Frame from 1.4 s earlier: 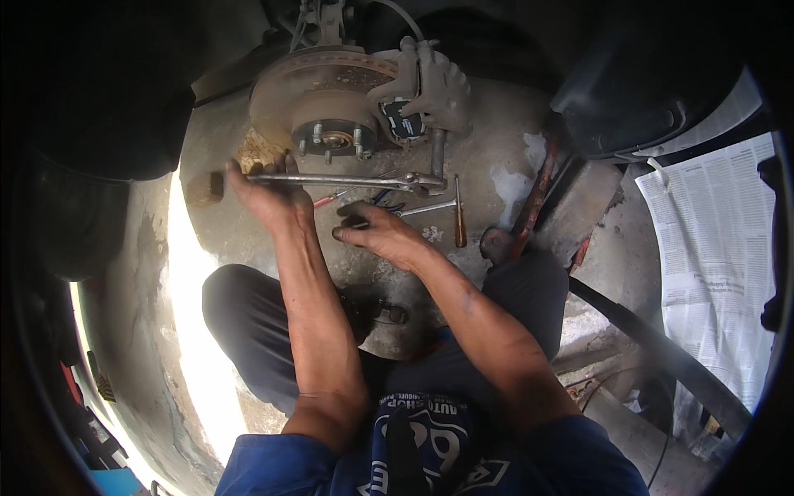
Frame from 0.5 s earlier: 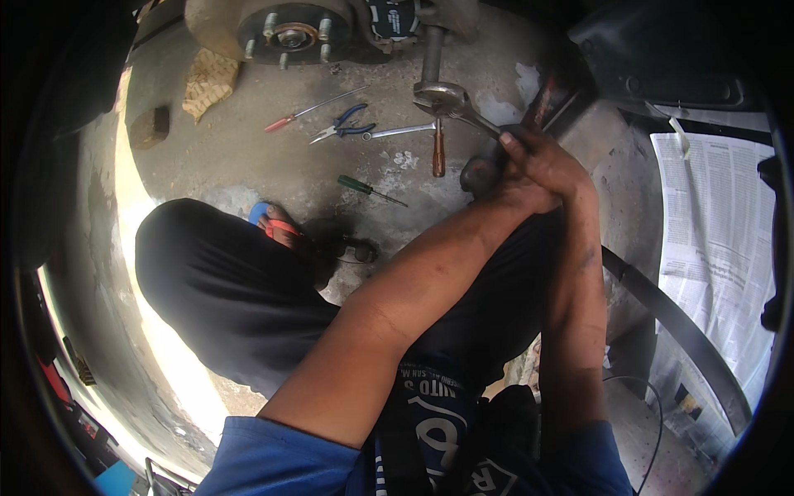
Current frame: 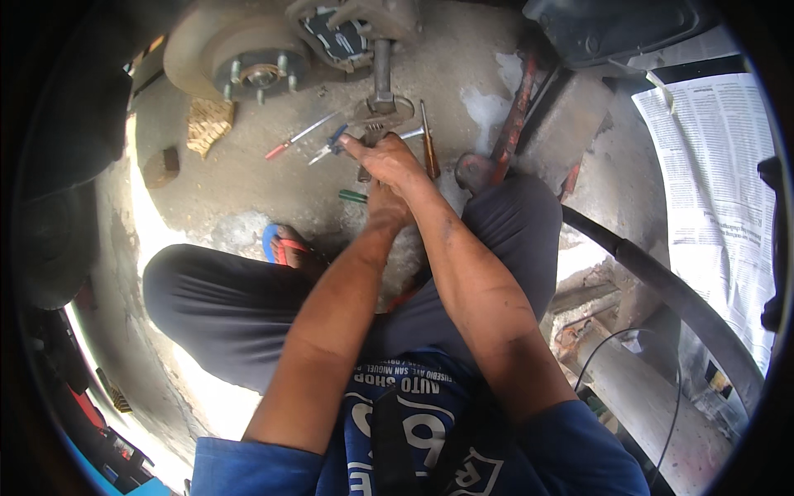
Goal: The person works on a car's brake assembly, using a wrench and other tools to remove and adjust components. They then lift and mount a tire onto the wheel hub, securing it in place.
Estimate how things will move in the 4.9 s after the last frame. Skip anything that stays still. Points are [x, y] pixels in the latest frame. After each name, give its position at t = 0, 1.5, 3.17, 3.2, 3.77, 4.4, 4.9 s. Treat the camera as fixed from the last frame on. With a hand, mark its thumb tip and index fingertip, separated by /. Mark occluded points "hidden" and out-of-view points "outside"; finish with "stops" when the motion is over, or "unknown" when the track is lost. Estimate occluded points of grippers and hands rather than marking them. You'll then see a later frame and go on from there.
large adjustable wrench: [376, 134] [397, 135] [396, 25] [397, 32] [471, 75] [217, 87] [265, 146]
left hand: [393, 170]/[407, 176] [445, 146]/[439, 141] outside outside outside outside outside
right hand: [343, 141]/[362, 147] [364, 142]/[379, 132] outside outside [633, 6]/outside [183, 127]/[175, 110] [265, 156]/[279, 151]

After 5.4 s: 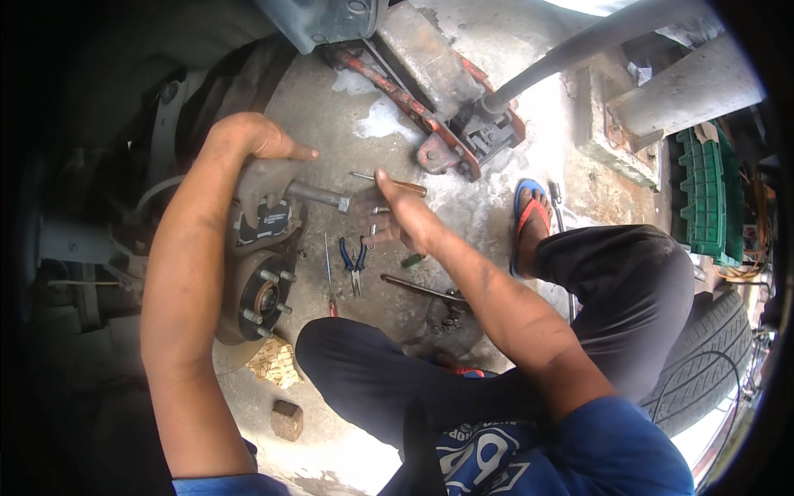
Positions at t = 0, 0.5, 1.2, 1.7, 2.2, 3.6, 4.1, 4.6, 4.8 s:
brake piston press tool: [316, 195] [308, 144] [304, 126] [305, 127] [313, 141] [301, 128] [306, 117] [315, 126] [309, 125]
brake caliper: [263, 184] [246, 147] [240, 136] [243, 136] [245, 138] [242, 139] [243, 131] [242, 134] [236, 135]
left hand: [312, 158]/[273, 155] [303, 98]/[272, 101] [295, 82]/[263, 88] [293, 78]/[263, 91] [296, 87]/[265, 88] [294, 86]/[259, 85] [289, 72]/[258, 72] [295, 81]/[262, 88] [282, 77]/[249, 75]
right hand: [381, 169]/[358, 198] [314, 151]/[313, 169] [326, 148]/[320, 120] [321, 146]/[317, 118] [308, 148]/[322, 126] [309, 150]/[323, 135] [307, 145]/[314, 140] [336, 156]/[335, 144] [328, 144]/[332, 125]

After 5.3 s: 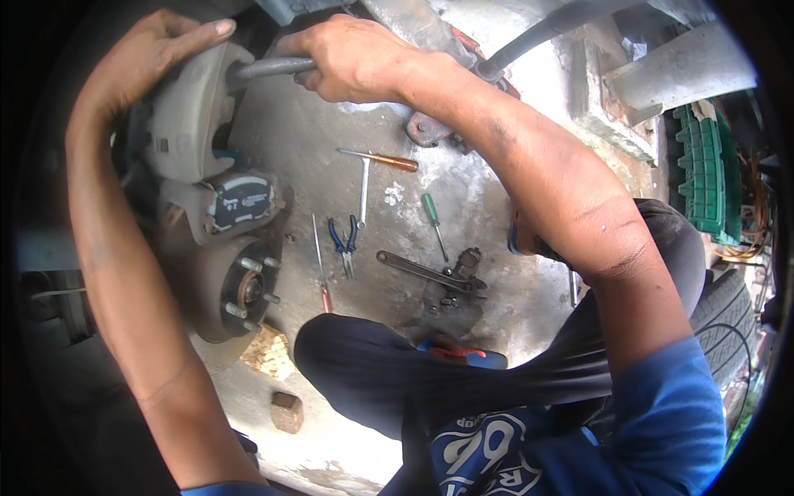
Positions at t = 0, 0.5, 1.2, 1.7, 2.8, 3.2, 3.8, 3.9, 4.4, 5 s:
brake piston press tool: [273, 68] [182, 63] [133, 95] [120, 83] [455, 232] [454, 246] stops
brake caliper: [195, 112] [153, 134] [140, 153] [141, 158] [245, 153] [243, 187] [216, 177] [216, 177] [223, 173] [228, 187]
left hand: [231, 30]/[199, 55] [107, 84]/[105, 100] [73, 149]/[99, 129] [79, 137]/[103, 123] [271, 113]/[253, 114] [267, 144]/[252, 147] [134, 211]/[129, 195] [141, 217]/[142, 212] [143, 219]/[140, 221] [142, 238]/[140, 248]
right hand: [302, 78]/[290, 57] [184, 74]/[207, 110] [156, 111]/[208, 101] [212, 70]/[219, 38] [462, 226]/[469, 221] [483, 246]/[480, 239] [458, 218]/[455, 206] [400, 193]/[403, 185] [234, 120]/[234, 149] [219, 147]/[225, 164]

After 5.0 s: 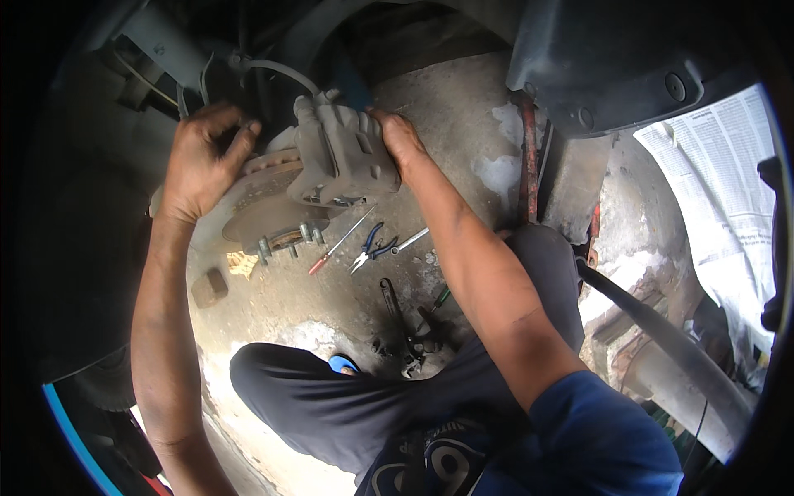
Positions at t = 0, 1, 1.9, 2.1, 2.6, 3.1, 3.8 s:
brake caliper: [345, 151] [330, 157] [336, 170] [347, 175] [337, 160] stops
left hand: [250, 133]/[241, 132] [236, 128]/[224, 130] [245, 127]/[235, 137] [259, 114]/[252, 126] [259, 126]/[253, 132] [249, 129]/[246, 140] [258, 119]/[249, 105]
right hand: [368, 110]/[359, 121] [368, 140]/[345, 147] [363, 148]/[349, 144] [376, 135]/[359, 136] [379, 303]/[372, 300] [396, 357]/[395, 357] [380, 250]/[374, 249]

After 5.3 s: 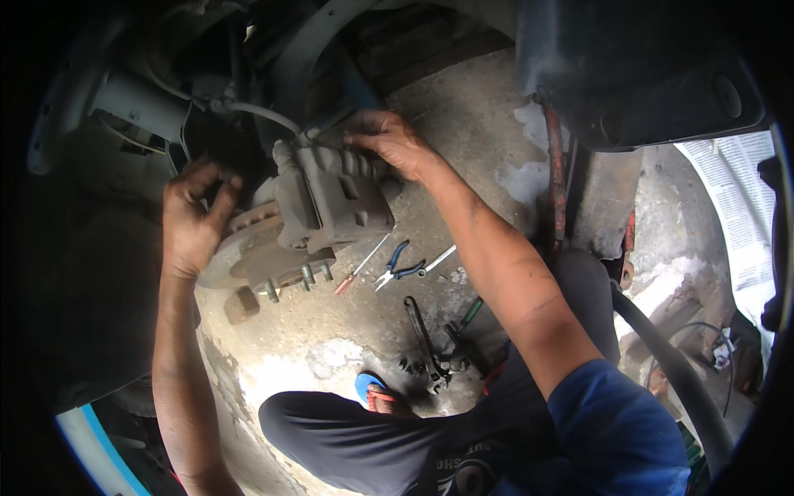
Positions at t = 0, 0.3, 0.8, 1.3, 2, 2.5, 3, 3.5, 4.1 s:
right hand: [344, 139]/[345, 130] [352, 133]/[352, 124] [378, 163]/[361, 149] [363, 156]/[352, 144] [373, 157]/[362, 156] [370, 156]/[361, 151] [368, 153]/[356, 150] [372, 152]/[362, 152] [378, 149]/[369, 146]

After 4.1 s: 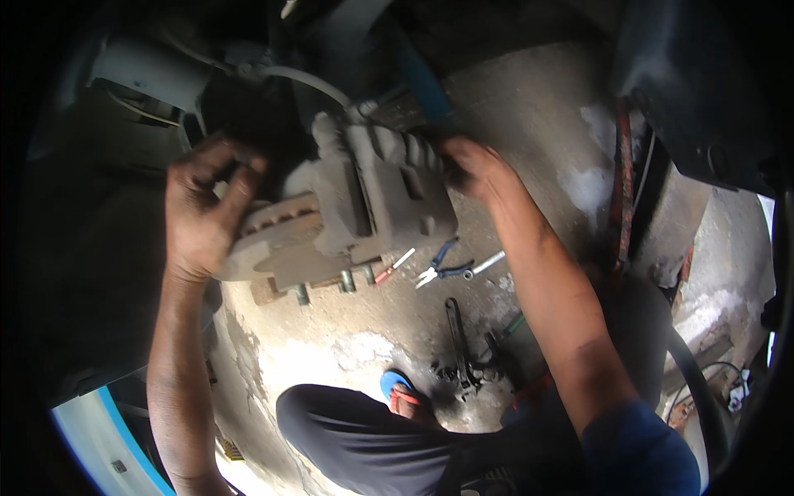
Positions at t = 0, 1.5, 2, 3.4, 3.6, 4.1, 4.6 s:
silver combination wrench: [488, 263] [488, 263] [488, 263] [489, 165] [454, 159] [462, 159] [467, 160]
left hand: [257, 167]/[260, 164] [255, 166]/[258, 164] [251, 168]/[255, 168] [262, 166]/[266, 159] [263, 171]/[265, 162] [267, 162]/[269, 155] [268, 160]/[271, 150]
right hand: [435, 139]/[423, 135] [435, 150]/[425, 150] [430, 150]/[417, 147] [436, 147]/[426, 144] [440, 152]/[427, 146] [444, 160]/[425, 146] [475, 171]/[486, 159]

